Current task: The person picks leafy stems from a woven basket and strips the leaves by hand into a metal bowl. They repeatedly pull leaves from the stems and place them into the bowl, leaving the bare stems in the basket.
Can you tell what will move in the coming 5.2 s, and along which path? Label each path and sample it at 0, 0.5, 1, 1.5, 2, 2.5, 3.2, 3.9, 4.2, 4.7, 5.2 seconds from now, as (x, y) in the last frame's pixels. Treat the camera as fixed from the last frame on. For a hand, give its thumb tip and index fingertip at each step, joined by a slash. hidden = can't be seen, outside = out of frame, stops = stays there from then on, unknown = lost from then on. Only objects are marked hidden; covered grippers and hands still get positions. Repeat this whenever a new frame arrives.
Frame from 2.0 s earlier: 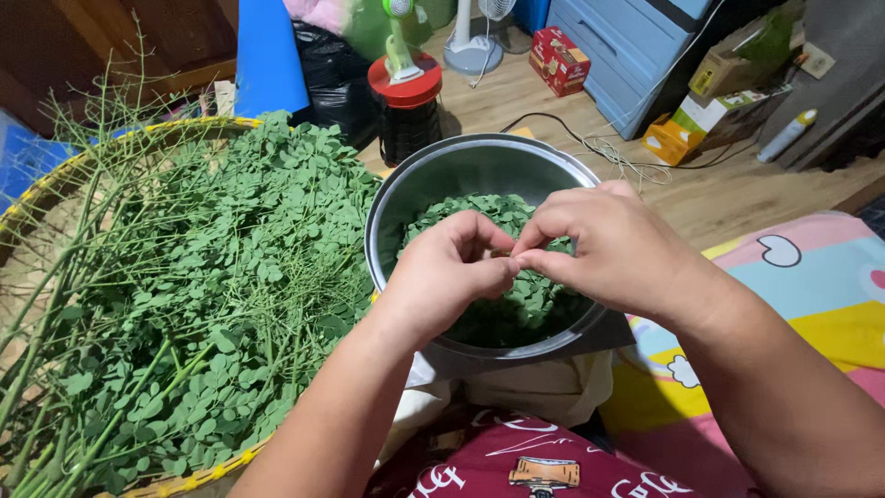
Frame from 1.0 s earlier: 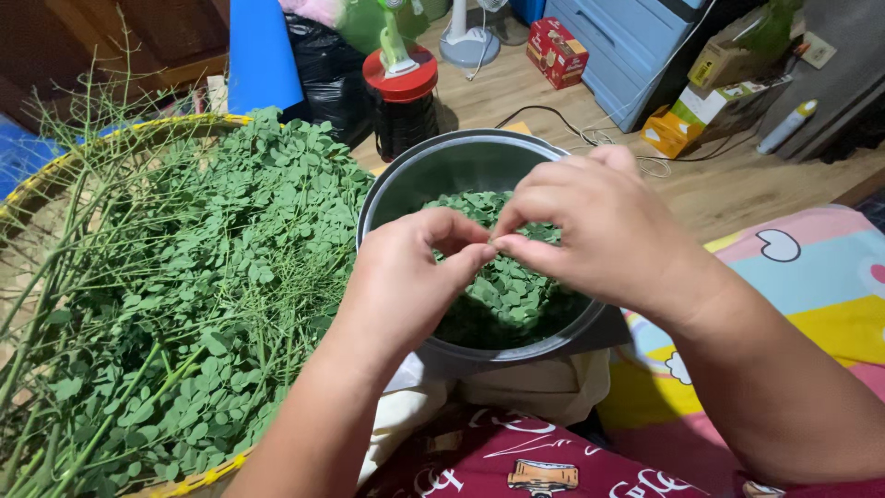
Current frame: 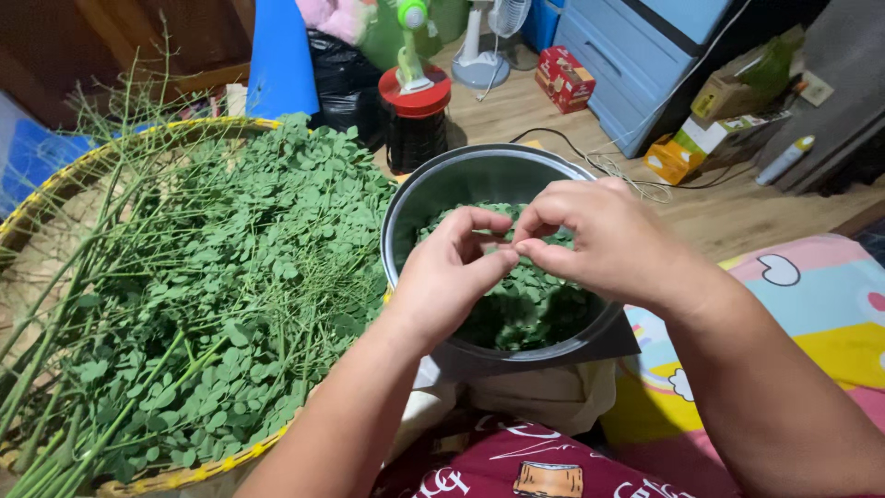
small leafy sprig: hidden hidden hidden (486, 255) (498, 258) (505, 245) (499, 242) (431, 217) (390, 236) hidden hidden
small leafy sprig: hidden hidden hidden hidden hidden hidden hidden hidden hidden (501, 265) (531, 259)
left hand: (515, 253)/(509, 225) (515, 252)/(501, 247) (507, 252)/(501, 241) (322, 264)/(303, 247) (482, 267)/(477, 233) (485, 238)/(486, 240) (495, 243)/(485, 238) (406, 214)/(403, 217) (373, 236)/(368, 237) (333, 253)/(325, 241) (525, 268)/(510, 263)
right hand: (523, 249)/(529, 239) (566, 227)/(572, 218) (535, 239)/(541, 231) (493, 251)/(505, 236) (510, 266)/(512, 249) (526, 272)/(521, 248) (506, 249)/(495, 268) (521, 250)/(511, 269) (510, 262)/(511, 254) (506, 266)/(510, 260) (544, 252)/(543, 245)

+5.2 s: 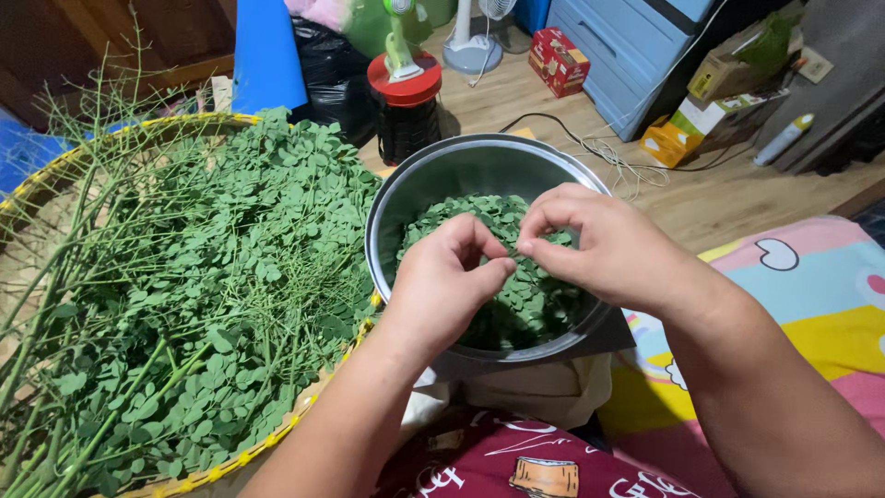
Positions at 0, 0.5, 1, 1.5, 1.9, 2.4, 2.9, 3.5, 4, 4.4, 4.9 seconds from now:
small leafy sprig: (516, 256) (524, 254) (337, 240) hidden hidden hidden hidden hidden hidden hidden hidden
small leafy sprig: hidden hidden hidden (491, 273) (508, 265) (513, 261) (542, 240) (393, 238) hidden hidden hidden
small leafy sprig: hidden hidden hidden hidden hidden hidden hidden hidden (477, 266) (484, 271) (478, 241)
left hand: (510, 266)/(495, 261) (517, 266)/(503, 249) (334, 248)/(326, 245) (446, 272)/(447, 233) (506, 271)/(500, 255) (509, 267)/(491, 261) (480, 249)/(478, 229) (383, 250)/(376, 243) (425, 275)/(421, 258) (471, 268)/(463, 262) (457, 245)/(451, 252)
right hand: (529, 249)/(528, 242) (546, 246)/(545, 236) (510, 278)/(513, 263) (502, 277)/(507, 263) (512, 274)/(518, 261) (528, 269)/(533, 256) (554, 248)/(557, 239) (488, 257)/(487, 244) (485, 272)/(484, 265) (499, 279)/(497, 264) (505, 267)/(503, 252)

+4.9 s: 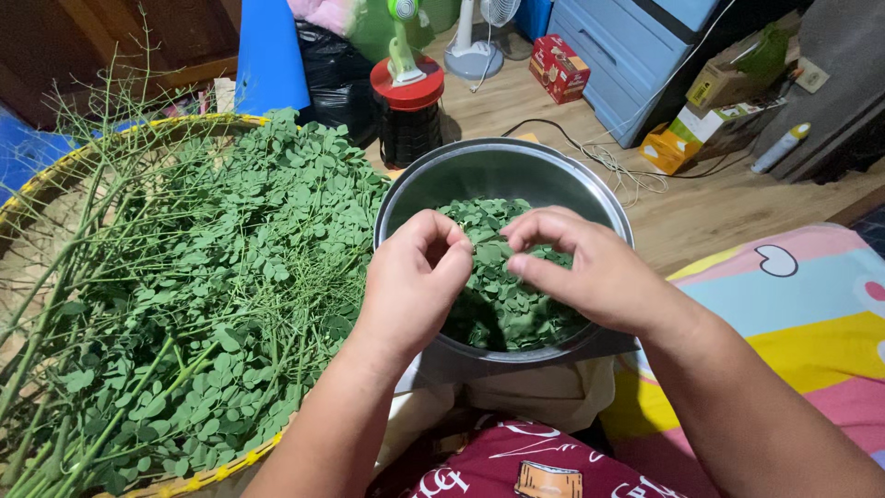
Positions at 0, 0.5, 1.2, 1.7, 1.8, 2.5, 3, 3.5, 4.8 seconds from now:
small leafy sprig: (488, 242) (517, 255) (537, 261) hidden hidden hidden hidden hidden hidden
small leafy sprig: hidden hidden hidden hidden hidden (509, 254) (504, 265) (488, 262) hidden
left hand: (468, 246)/(461, 253) (508, 261)/(508, 249) (522, 266)/(518, 258) (319, 246)/(310, 237) (310, 251)/(298, 236) (422, 273)/(415, 244) (483, 265)/(479, 258) (472, 268)/(469, 259) (484, 317)/(480, 300)
right hand: (516, 268)/(513, 254) (536, 261)/(537, 258) (550, 269)/(554, 263) (532, 265)/(528, 251) (517, 271)/(511, 249) (516, 260)/(518, 252) (522, 274)/(520, 268) (531, 253)/(535, 246) (502, 230)/(500, 224)

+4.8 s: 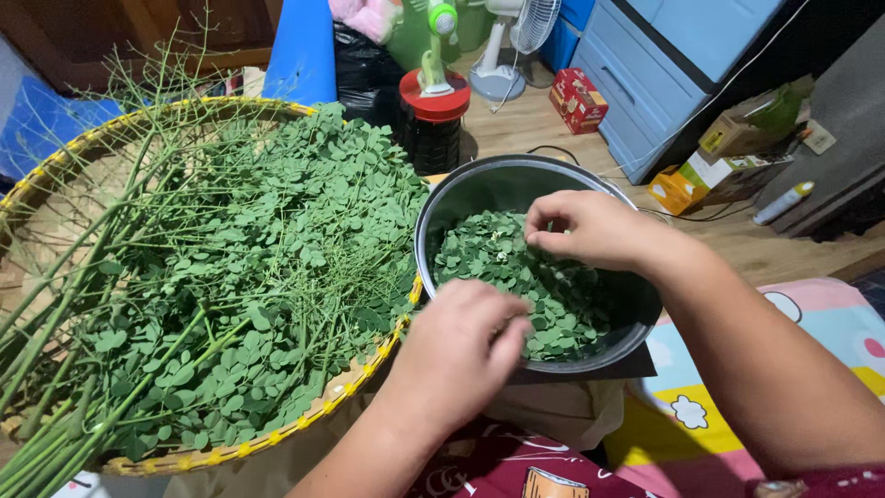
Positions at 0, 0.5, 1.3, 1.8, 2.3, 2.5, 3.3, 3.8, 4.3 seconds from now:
small leafy sprig: (527, 242) (548, 246) (517, 260) (524, 267) (536, 249) (526, 263) hidden hidden hidden
small leafy sprig: hidden hidden hidden hidden hidden hidden hidden (541, 238) (505, 231)
left hand: (524, 326)/(520, 308) (537, 272)/(524, 266) (505, 270)/(495, 273) (509, 278)/(499, 278) (535, 259)/(531, 253) (520, 274)/(512, 274) (483, 348)/(528, 315) (524, 257)/(543, 230) (486, 234)/(503, 225)
right hand: (533, 245)/(530, 239) (571, 232)/(571, 229) (559, 251)/(554, 189) (536, 264)/(523, 205) (544, 255)/(529, 188) (527, 267)/(505, 200) (592, 218)/(585, 211) (600, 211)/(590, 206) (608, 210)/(594, 205)

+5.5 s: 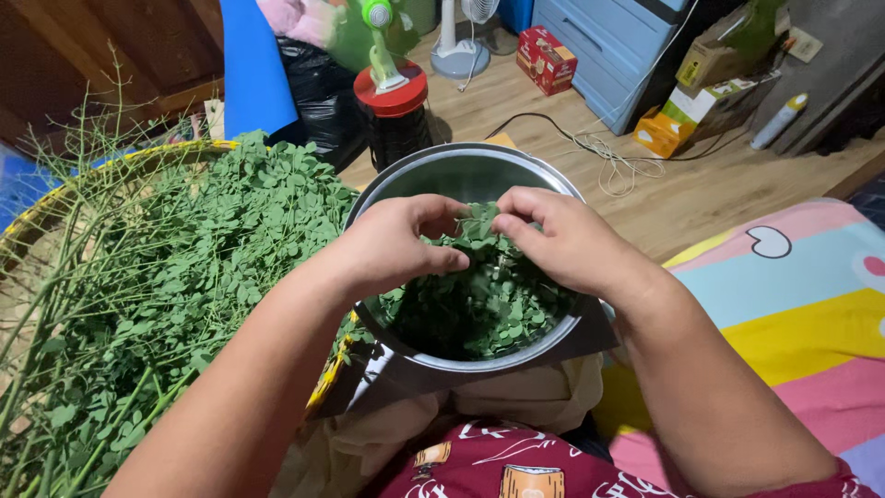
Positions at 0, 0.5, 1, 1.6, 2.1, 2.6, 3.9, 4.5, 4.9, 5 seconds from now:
small leafy sprig: (478, 224) (469, 224) (469, 227) (443, 218) (467, 234) (468, 230) (422, 242) hidden hidden hidden
small leafy sprig: hidden hidden hidden hidden hidden hidden hidden (418, 246) (433, 224) (441, 226)
left hand: (463, 258)/(463, 217) (458, 225)/(455, 229) (461, 229)/(463, 225) (429, 229)/(433, 224) (456, 240)/(454, 241) (457, 246)/(448, 233) (405, 245)/(395, 238) (306, 266)/(289, 253) (411, 250)/(411, 228) (424, 244)/(425, 239)
right hand: (498, 226)/(496, 226) (483, 233)/(474, 217) (474, 232)/(480, 223) (504, 217)/(510, 206) (479, 241)/(480, 233) (483, 233)/(481, 228) (467, 233)/(469, 230) (426, 251)/(430, 243) (457, 219)/(455, 216) (465, 220)/(461, 218)

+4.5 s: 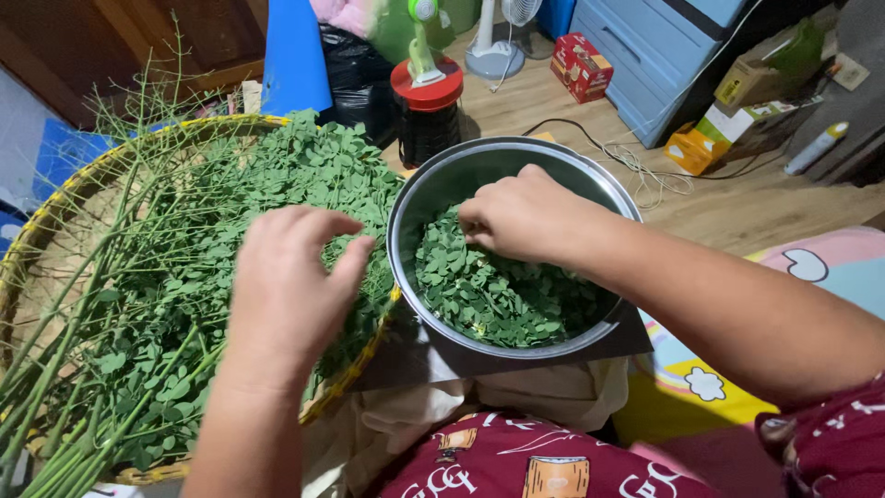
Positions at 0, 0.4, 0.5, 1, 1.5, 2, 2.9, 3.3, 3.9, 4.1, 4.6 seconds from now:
small leafy sprig: (466, 238) (490, 215) (498, 217) (496, 239) (481, 252) (498, 236) hidden hidden hidden hidden hidden
small leafy sprig: hidden hidden hidden hidden hidden hidden (518, 227) (509, 219) (505, 236) (491, 246) (493, 251)
left hand: (367, 245)/(350, 231) (469, 238)/(466, 218) (480, 234)/(479, 230) (485, 244)/(478, 250) (468, 259)/(461, 257) (493, 251)/(488, 233) (387, 248)/(369, 241) (502, 246)/(486, 233) (492, 252)/(486, 252) (475, 257)/(474, 254) (480, 264)/(476, 261)
right hand: (474, 243)/(477, 236) (516, 212)/(512, 209) (524, 213)/(519, 211) (506, 241)/(512, 233) (496, 250)/(498, 243) (506, 239)/(505, 236) (519, 223)/(519, 215) (529, 200)/(529, 205) (515, 236)/(506, 188) (527, 225)/(519, 175) (502, 239)/(487, 181)

